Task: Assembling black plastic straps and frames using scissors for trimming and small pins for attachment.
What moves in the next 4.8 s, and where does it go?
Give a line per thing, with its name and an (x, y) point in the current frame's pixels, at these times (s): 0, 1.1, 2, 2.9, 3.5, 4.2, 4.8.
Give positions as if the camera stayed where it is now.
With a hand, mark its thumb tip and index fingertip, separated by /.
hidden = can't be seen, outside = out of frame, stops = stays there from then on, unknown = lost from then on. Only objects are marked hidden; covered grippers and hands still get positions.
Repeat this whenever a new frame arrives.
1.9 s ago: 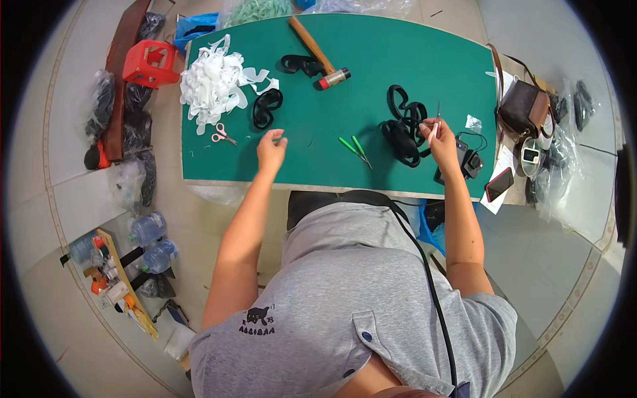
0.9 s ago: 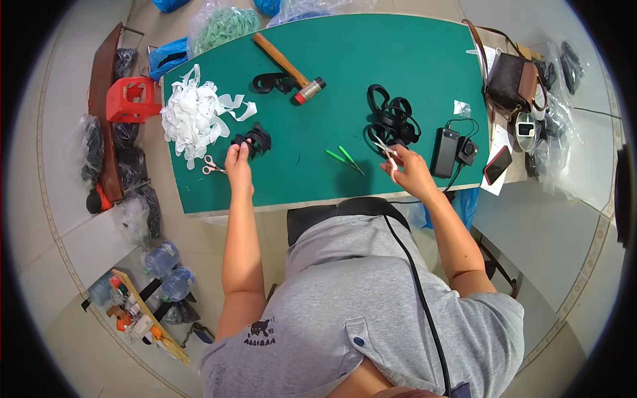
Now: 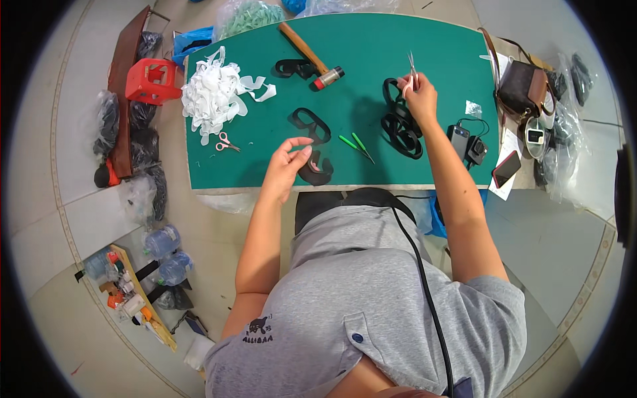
pink-handled scissors: (413, 76) (401, 136) (364, 152) (391, 152) (388, 159) (371, 163) (373, 159)
black goggle frame: (315, 168) hidden (292, 238) (315, 257) (318, 263) (316, 261) (331, 247)
left hand: (309, 147)/(309, 142) (175, 270)/(173, 268) (268, 210)/(282, 188) (298, 200)/(330, 213) (317, 207)/(333, 231) (327, 202)/(345, 221) (324, 183)/(354, 201)
right hand: (400, 81)/(406, 84) (384, 136)/(384, 136) (354, 172)/(344, 173) (366, 181)/(370, 170) (361, 183)/(365, 178) (354, 177)/(359, 186) (349, 187)/(356, 185)

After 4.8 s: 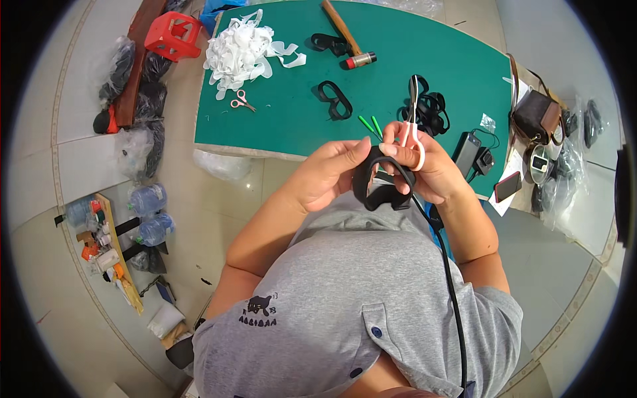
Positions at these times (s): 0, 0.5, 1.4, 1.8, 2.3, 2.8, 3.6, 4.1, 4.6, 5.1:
pink-handled scissors: (413, 121) (432, 133) (397, 163) (398, 164) (397, 162) (403, 163) (395, 168) (396, 180) (410, 156) (401, 156)
black goggle frame: (381, 179) (362, 155) (361, 158) (361, 159) (360, 158) (359, 165) (360, 168) (361, 182) (367, 177) (365, 152)
left hand: (361, 135)/(384, 161) (354, 137)/(374, 144) (351, 139)/(370, 145) (354, 139)/(369, 151) (358, 137)/(364, 155) (353, 132)/(366, 154) (359, 138)/(366, 164) (368, 154)/(365, 183) (375, 160)/(372, 174) (376, 163)/(376, 144)
right hand: (387, 142)/(390, 145) (400, 138)/(411, 134) (397, 178)/(401, 165) (402, 176)/(405, 162) (406, 171)/(407, 159) (406, 182)/(408, 161) (412, 178)/(406, 164) (412, 194)/(408, 176) (415, 172)/(411, 160) (404, 168)/(401, 163)

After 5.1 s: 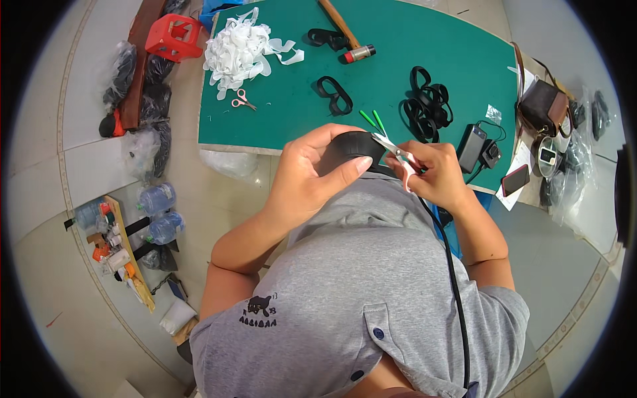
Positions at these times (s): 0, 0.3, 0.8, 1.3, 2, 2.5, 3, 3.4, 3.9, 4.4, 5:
pink-handled scissors: (398, 153) (397, 154) (395, 155) (394, 158) (401, 156) (407, 156) (396, 158) (393, 167) stops
black goggle frame: (355, 152) (356, 154) (356, 160) (356, 160) (356, 161) (355, 162) (351, 176) (352, 182) (354, 185) stops
right hand: (401, 166)/(398, 160) (400, 169)/(395, 159) (396, 171)/(395, 162) (394, 173)/(394, 165) (397, 168)/(397, 158) (392, 170)/(389, 161) (402, 172)/(394, 157) (408, 184)/(393, 163) (416, 186)/(395, 166) (412, 184)/(397, 167) (417, 182)/(393, 166)

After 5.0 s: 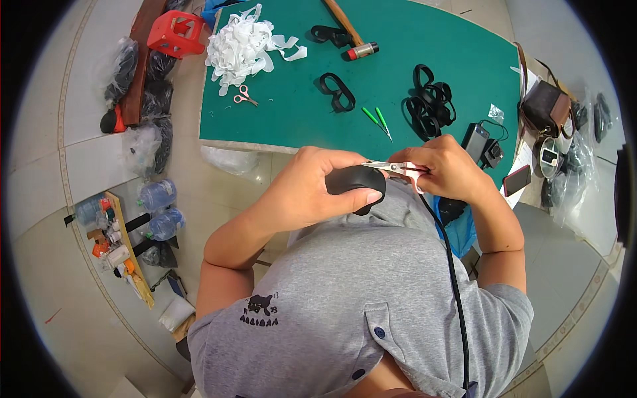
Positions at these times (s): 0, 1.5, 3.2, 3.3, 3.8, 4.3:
pink-handled scissors: (395, 168) (401, 156) (399, 155) (399, 155) (397, 153) (393, 152)
black goggle frame: (357, 184) (348, 198) stops
left hand: (373, 196)/(373, 181) (368, 154)/(371, 172) (371, 163)/(400, 154) (371, 162)/(401, 153) (369, 163)/(395, 153) (373, 166)/(399, 155)
right hand: (420, 179)/(396, 162) (413, 139)/(412, 124) (412, 135)/(410, 121) (412, 135)/(410, 120) (409, 135)/(406, 119) (403, 134)/(401, 119)

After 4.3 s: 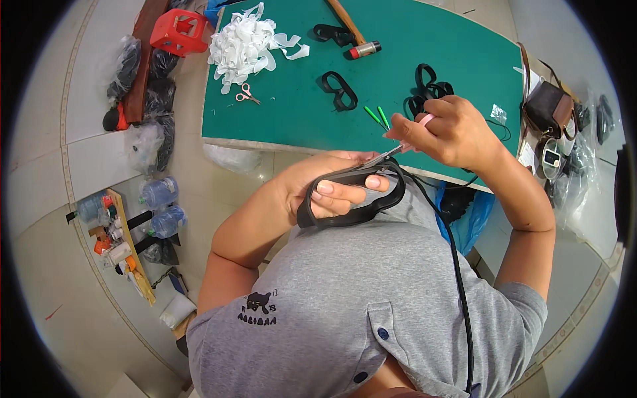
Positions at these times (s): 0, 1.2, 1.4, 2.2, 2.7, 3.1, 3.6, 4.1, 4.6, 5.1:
pink-handled scissors: (394, 151) (372, 157) (371, 157) (381, 137) (395, 134) (398, 139) (392, 143) (387, 144) (395, 138) (394, 137)
black goggle frame: (351, 195) (356, 195) (357, 196) (342, 179) (336, 186) (339, 192) (341, 195) (344, 194) (338, 189) (340, 189)
left hand: (374, 165)/(400, 154) (376, 150)/(388, 169) (378, 149)/(390, 175) (359, 125)/(375, 147) (350, 149)/(360, 150) (355, 147)/(365, 160) (358, 153)/(370, 164) (361, 156)/(372, 164) (356, 147)/(366, 158) (357, 143)/(369, 157)
right hand: (404, 133)/(402, 118) (383, 134)/(378, 119) (380, 134)/(376, 120) (399, 145)/(389, 128) (421, 125)/(412, 109) (422, 131)/(405, 107) (409, 132)/(396, 111) (406, 132)/(390, 110) (417, 128)/(398, 103) (413, 126)/(398, 103)

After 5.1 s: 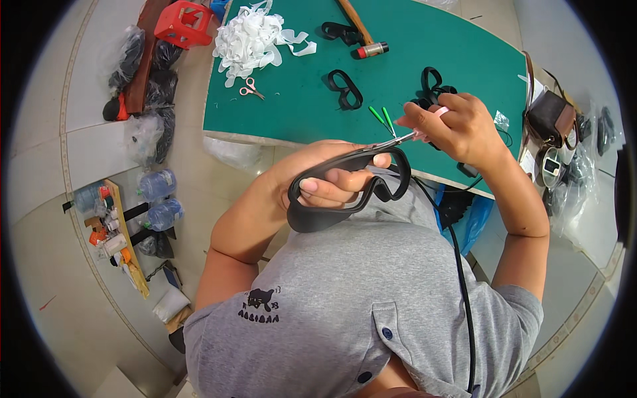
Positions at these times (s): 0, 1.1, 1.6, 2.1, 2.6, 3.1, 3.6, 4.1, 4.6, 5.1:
pink-handled scissors: (402, 138) (396, 144) (396, 147) (395, 147) (393, 151) (396, 151) (394, 149) (394, 149) (395, 154) (388, 156)
black goggle frame: (348, 187) (351, 192) (352, 196) (351, 195) (350, 197) stops
left hand: (366, 142)/(379, 157) (371, 152)/(383, 163) (372, 141)/(384, 169) (371, 147)/(384, 170) (372, 159)/(385, 172) (372, 160)/(387, 173) (372, 156)/(386, 173) (374, 157)/(388, 172) (370, 163)/(385, 177) (372, 167)/(386, 178)
right hand: (421, 128)/(408, 105) (412, 130)/(404, 109) (411, 132)/(402, 112) (410, 135)/(403, 112) (408, 137)/(401, 119) (408, 137)/(403, 118) (409, 135)/(403, 117) (409, 135)/(403, 115) (407, 141)/(402, 121) (400, 141)/(393, 123)

